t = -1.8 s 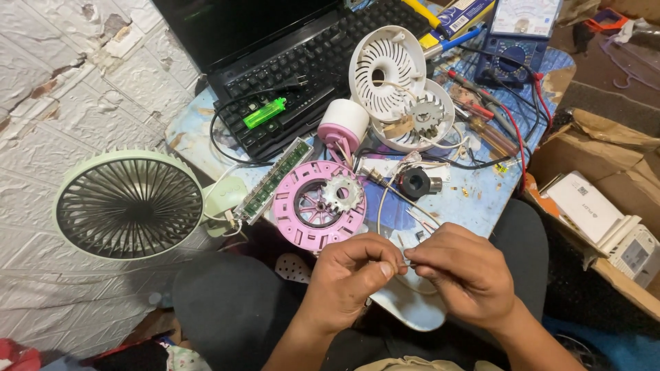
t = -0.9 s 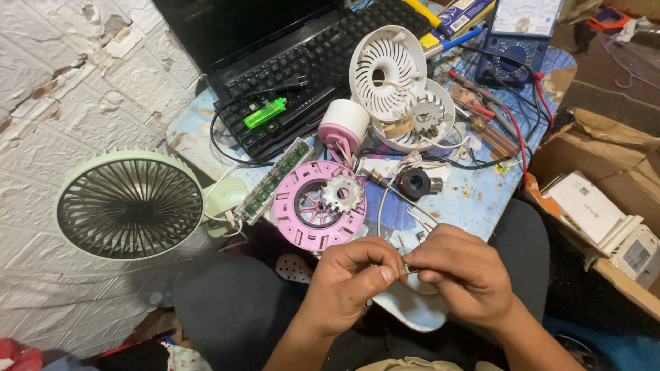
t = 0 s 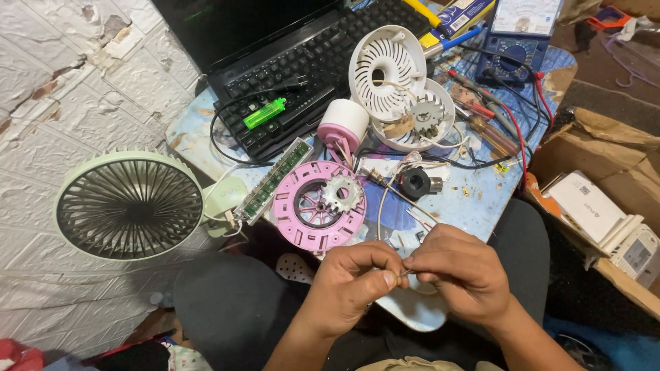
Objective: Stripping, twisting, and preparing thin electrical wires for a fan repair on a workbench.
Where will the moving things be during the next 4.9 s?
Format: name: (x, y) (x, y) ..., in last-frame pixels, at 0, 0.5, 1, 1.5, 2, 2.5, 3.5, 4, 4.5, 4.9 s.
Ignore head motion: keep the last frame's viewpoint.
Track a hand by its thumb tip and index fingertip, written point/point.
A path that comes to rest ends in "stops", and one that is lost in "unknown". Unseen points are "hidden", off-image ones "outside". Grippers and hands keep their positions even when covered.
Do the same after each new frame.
thin short wire: (402, 273) (403, 272) (402, 269) (402, 270) (402, 269) (401, 265) (401, 262) (394, 260) stops
left hand: (397, 275)/(400, 280) (398, 274)/(401, 281) (394, 272)/(397, 281) (390, 274)/(397, 281) (391, 279)/(399, 284) (389, 279)/(398, 283) (390, 271)/(398, 277) (381, 265)/(392, 269) (379, 259)/(385, 265) (379, 258)/(384, 267)
right hand: (421, 275)/(406, 265) (423, 275)/(407, 265) (421, 270)/(407, 262) (420, 276)/(407, 261) (419, 269)/(406, 260) (420, 267)/(403, 255) (418, 261)/(408, 256) (427, 264)/(404, 259) (425, 266)/(406, 254) (417, 262)/(404, 250)

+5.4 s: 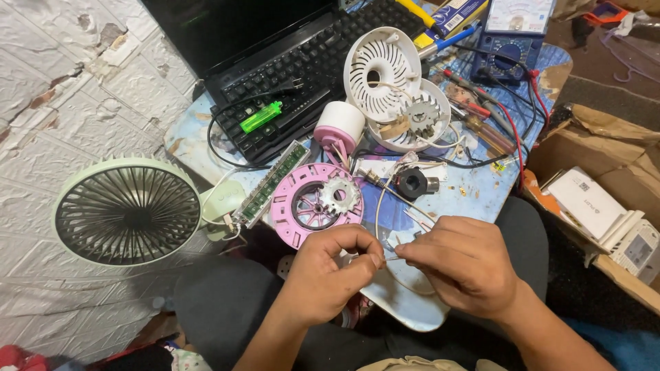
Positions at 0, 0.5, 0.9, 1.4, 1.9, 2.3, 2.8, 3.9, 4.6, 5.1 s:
thin short wire: (390, 259) (386, 257) (389, 258) (391, 257) (391, 258) (391, 256) (388, 257) (392, 265) (385, 242) (412, 220)
slim pink blade tool: hidden hidden hidden hidden hidden hidden hidden hidden (516, 175) (485, 138)
left hand: (375, 258)/(379, 265) (374, 256)/(378, 265) (376, 257)/(379, 265) (379, 257)/(383, 265) (378, 258)/(382, 265) (377, 257)/(382, 265) (374, 258)/(381, 262) (385, 261)/(386, 269) (378, 241)/(384, 244) (404, 222)/(411, 224)
right hand: (417, 261)/(399, 251) (416, 266)/(397, 253) (418, 265)/(397, 252) (421, 268)/(399, 251) (415, 273)/(401, 259) (412, 270)/(402, 255) (409, 275)/(398, 254) (402, 269)/(397, 260) (502, 186)/(507, 140) (482, 159)/(492, 140)

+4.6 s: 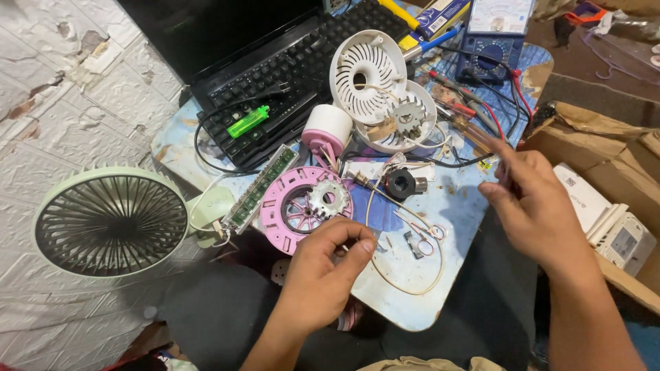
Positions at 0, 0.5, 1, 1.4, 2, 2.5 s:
thin short wire: (375, 243) (401, 221) (382, 211) (395, 234) (412, 264) (435, 226)
slim pink blade tool: (502, 173) (472, 137) (457, 129) (462, 142) stops
small white spool: hidden hidden (352, 268) (353, 261) (354, 251) (355, 244)
left hand: (368, 242)/(374, 245) (394, 222)/(401, 224) (377, 213)/(383, 213) (379, 233)/(386, 222) (359, 288)/(359, 245) (365, 254)/(359, 216)
right hand: (490, 184)/(492, 139) (469, 158)/(479, 139) (461, 147)/(455, 146) (359, 275)/(345, 232) (420, 266)/(413, 261) (451, 238)/(448, 210)

